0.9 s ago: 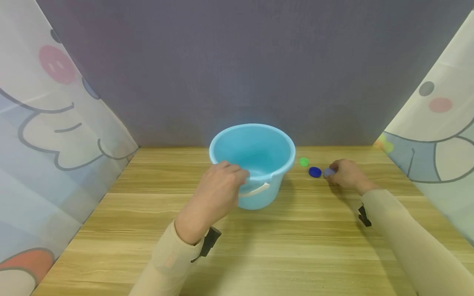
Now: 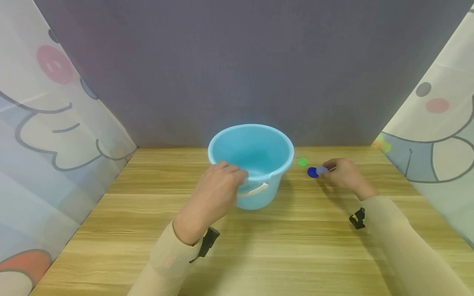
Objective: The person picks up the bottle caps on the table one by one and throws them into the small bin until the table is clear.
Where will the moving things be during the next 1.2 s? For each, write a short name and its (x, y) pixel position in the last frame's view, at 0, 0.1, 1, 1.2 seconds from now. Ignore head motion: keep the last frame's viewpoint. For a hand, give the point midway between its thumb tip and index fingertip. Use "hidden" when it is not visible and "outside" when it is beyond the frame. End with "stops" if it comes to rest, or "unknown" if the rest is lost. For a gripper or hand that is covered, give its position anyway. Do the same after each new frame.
light purple bottle cap: (322, 170) (321, 169) (313, 168) (311, 167)
right hand: (326, 172) (325, 171) (315, 168) (312, 167)

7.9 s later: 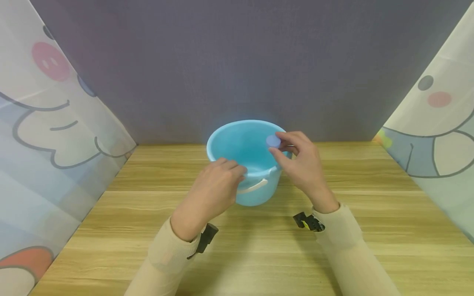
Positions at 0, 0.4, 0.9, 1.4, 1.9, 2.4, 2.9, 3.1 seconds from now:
right hand: (275, 143) (277, 141) (281, 139) (291, 137) (304, 135) (312, 139) (314, 143) (312, 146)

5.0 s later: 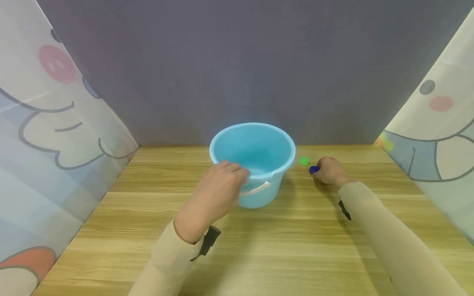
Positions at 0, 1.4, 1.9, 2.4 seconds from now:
dark blue bottle cap: (315, 169) (308, 162) (304, 161) (302, 156)
right hand: (319, 174) (311, 163) (306, 161) (304, 156)

